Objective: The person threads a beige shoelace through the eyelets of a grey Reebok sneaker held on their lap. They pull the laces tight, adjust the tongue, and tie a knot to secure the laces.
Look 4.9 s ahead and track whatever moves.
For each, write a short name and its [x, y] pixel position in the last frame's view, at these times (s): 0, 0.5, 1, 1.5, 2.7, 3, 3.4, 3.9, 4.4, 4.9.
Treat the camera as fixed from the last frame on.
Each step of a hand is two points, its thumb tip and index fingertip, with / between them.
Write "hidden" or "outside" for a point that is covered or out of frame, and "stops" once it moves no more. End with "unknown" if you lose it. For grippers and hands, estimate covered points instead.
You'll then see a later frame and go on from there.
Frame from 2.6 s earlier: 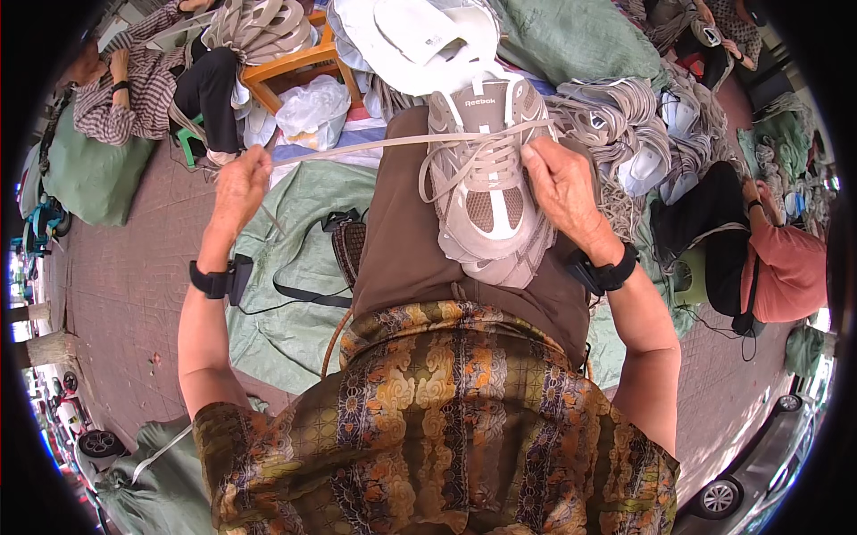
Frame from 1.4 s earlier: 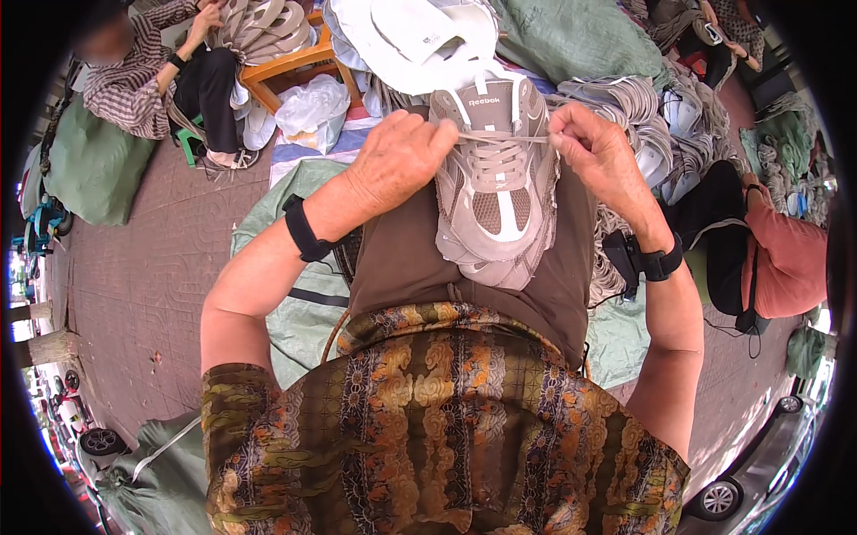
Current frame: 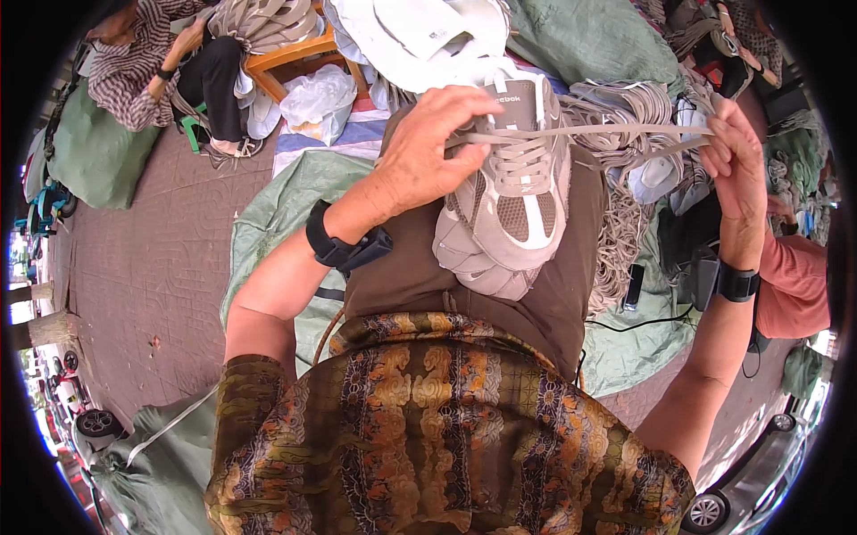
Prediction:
grey Reebok sneaker upper: [516, 177] [513, 181] [508, 175] [501, 177] [500, 167] [499, 178] stops
beige shoelace: [525, 138] [517, 138] [511, 140] [502, 133] [492, 138] [474, 131] [430, 117] hidden [562, 152] [542, 157]
left hand: [482, 149]/[490, 124] [479, 157]/[483, 128] [446, 148]/[442, 138] [415, 103]/[422, 99] [348, 113]/[352, 108] [209, 135]/[216, 132] unknown
right hand: [714, 119]/[712, 112] [714, 103]/[711, 99] [633, 122]/[621, 115] [538, 119]/[528, 106] [561, 179]/[548, 161] [540, 125]/[528, 112] unknown

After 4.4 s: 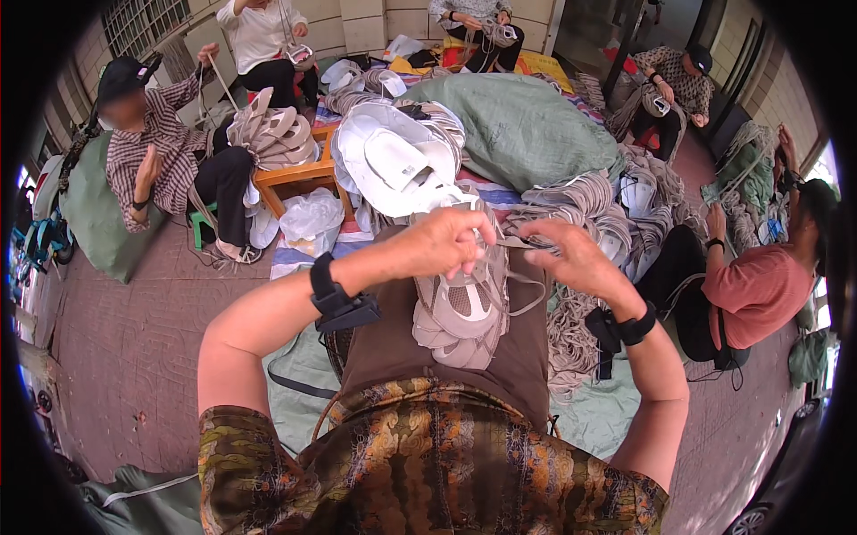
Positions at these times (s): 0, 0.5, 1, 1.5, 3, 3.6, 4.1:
beige shoelace: [498, 247] [486, 254] [469, 251] [472, 260] [463, 265] [462, 271] [458, 246]
left hand: [485, 253]/[491, 248] [483, 246]/[487, 240] [457, 215]/[451, 201] [468, 205]/[461, 208] [444, 236]/[441, 233] [448, 244]/[444, 243] [339, 240]/[338, 244]
right hand: [527, 253]/[526, 238] [490, 241]/[485, 249] [486, 235]/[488, 232] [489, 236]/[482, 231] [472, 246]/[469, 242] [472, 250]/[467, 243] [502, 204]/[493, 218]

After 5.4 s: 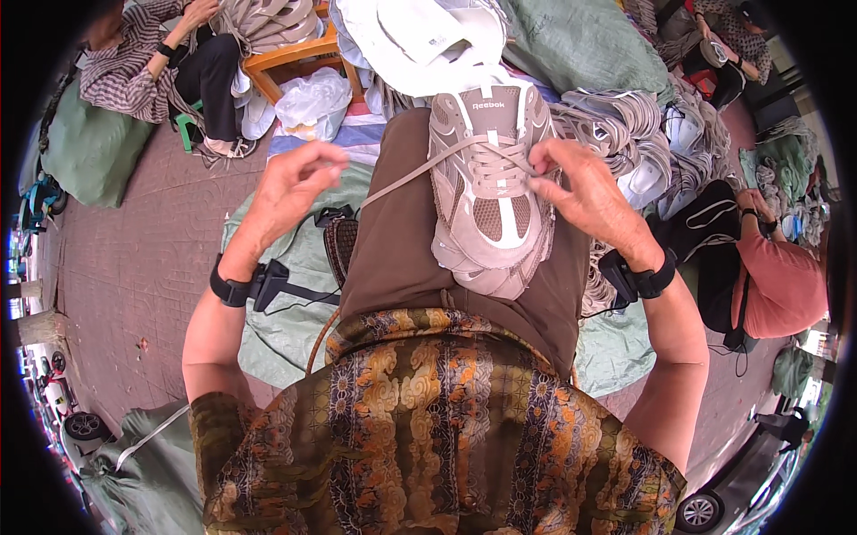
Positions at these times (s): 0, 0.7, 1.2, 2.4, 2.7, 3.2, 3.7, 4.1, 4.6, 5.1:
beige shoelace: [493, 154] [563, 149] [701, 120] [489, 151] [484, 147] [495, 158] [491, 161] stops
left hand: [334, 172]/[343, 163] [741, 147]/[731, 92] [693, 134]/[658, 122] [484, 148]/[480, 158] [424, 137]/[421, 145] [474, 136]/[474, 129] [460, 137]/[471, 134] [486, 144]/[492, 129] [488, 142]/[498, 125] [488, 144]/[516, 103]
right hand: [543, 181]/[548, 168] [797, 143]/[775, 118] unknown

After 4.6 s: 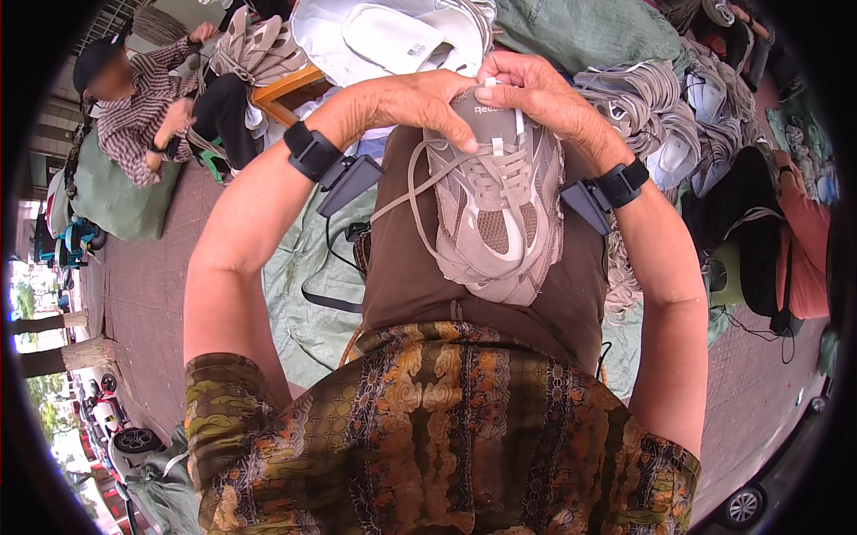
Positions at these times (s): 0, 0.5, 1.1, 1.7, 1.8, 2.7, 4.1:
beige shoelace: [490, 163] [493, 167] [497, 165] [494, 156] [503, 150] [495, 158] [510, 152]
left hand: [476, 147]/[490, 126] [480, 148]/[507, 99] [491, 149]/[518, 100] [497, 136]/[512, 107] [498, 131]/[510, 105] [465, 141]/[461, 132] [472, 147]/[462, 143]
right hand: [477, 96]/[483, 92] [477, 98]/[488, 87] [531, 147]/[528, 134] [557, 143]/[551, 132] [638, 138]/[630, 123] [551, 157]/[556, 146] [679, 174]/[676, 182]

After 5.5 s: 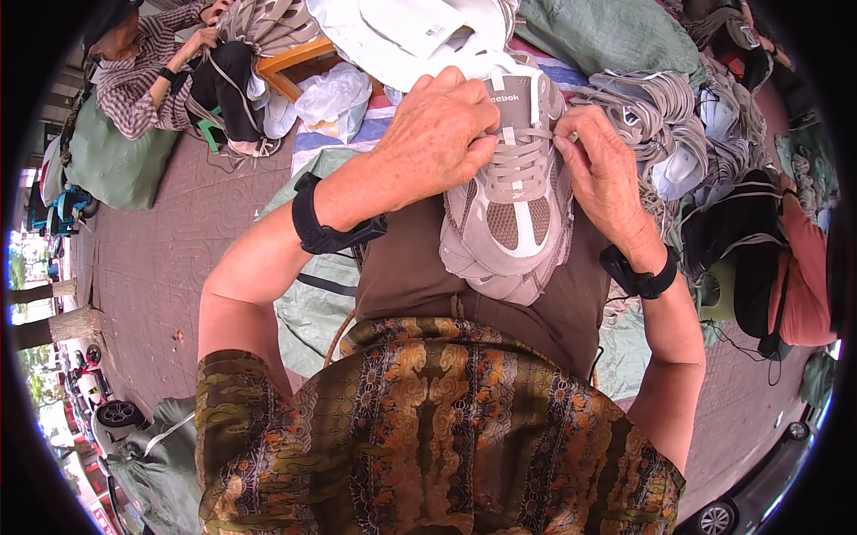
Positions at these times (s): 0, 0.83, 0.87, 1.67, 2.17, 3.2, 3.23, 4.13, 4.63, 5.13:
grey Reebok sneaker upper: [513, 177] [513, 176] [513, 175] [512, 174] [515, 173] [508, 164] [508, 164] [476, 155] [464, 153] [501, 159]
beige shoelace: [516, 150] [516, 153] [516, 152] [519, 145] [516, 149] [511, 136] [512, 135] [487, 126] [481, 125] [506, 133]
left hand: [485, 139]/[483, 128] [487, 135]/[481, 138] [486, 134]/[481, 137] [487, 132]/[478, 130] [465, 140]/[473, 130] [284, 189]/[290, 180] [277, 190]/[282, 184] [229, 210]/[230, 206] [224, 216]/[224, 214] [229, 222]/[228, 226]
right hand: [565, 143]/[566, 127] [563, 157]/[561, 149] [564, 158]/[560, 150] [593, 135]/[598, 152] [571, 173]/[574, 159] [722, 174]/[723, 169] [728, 178]/[728, 173] [700, 243]/[704, 253] [723, 257]/[723, 253] [724, 242]/[722, 233]

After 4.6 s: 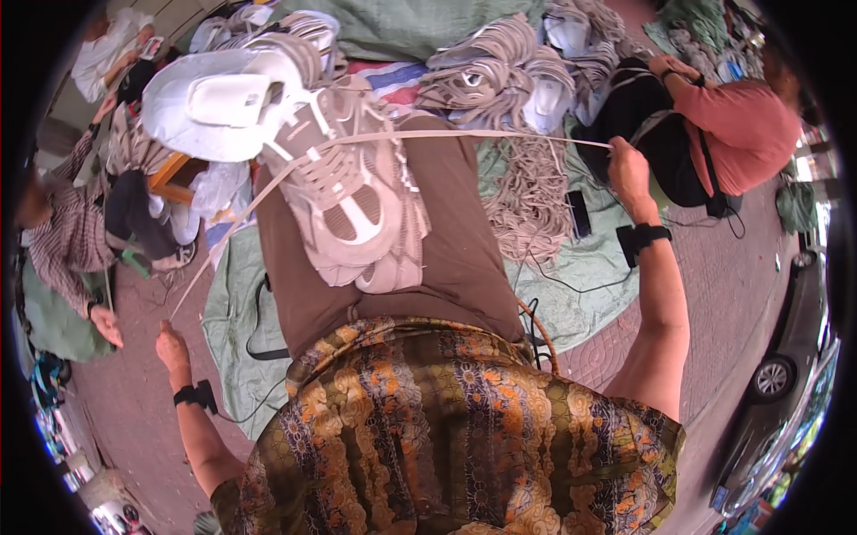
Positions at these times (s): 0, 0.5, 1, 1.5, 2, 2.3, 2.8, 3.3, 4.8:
grey Reebok sneaker upper: [332, 185] [367, 174] [378, 175] [388, 174] [391, 178] [396, 177] [356, 201] [339, 189] [327, 183]
beige shoelace: [324, 155] [345, 151] [355, 152] [338, 156] [335, 160] [334, 160] [336, 175] [335, 167] [328, 168]
left hand: [169, 325]/[169, 323] [176, 329]/[177, 333] [191, 329]/[190, 326] [231, 228]/[230, 222] [297, 172]/[295, 166] [296, 174]/[295, 168] [294, 175]/[303, 157] [285, 172]/[292, 155] [293, 158]/[291, 163]
right hand: [615, 152]/[614, 149] [605, 137]/[600, 131] [368, 121]/[370, 118] [371, 124]/[373, 120] [374, 126]/[363, 123] [367, 123]/[364, 123] [357, 138]/[347, 132] [337, 140]/[320, 129] [312, 148]/[304, 146]

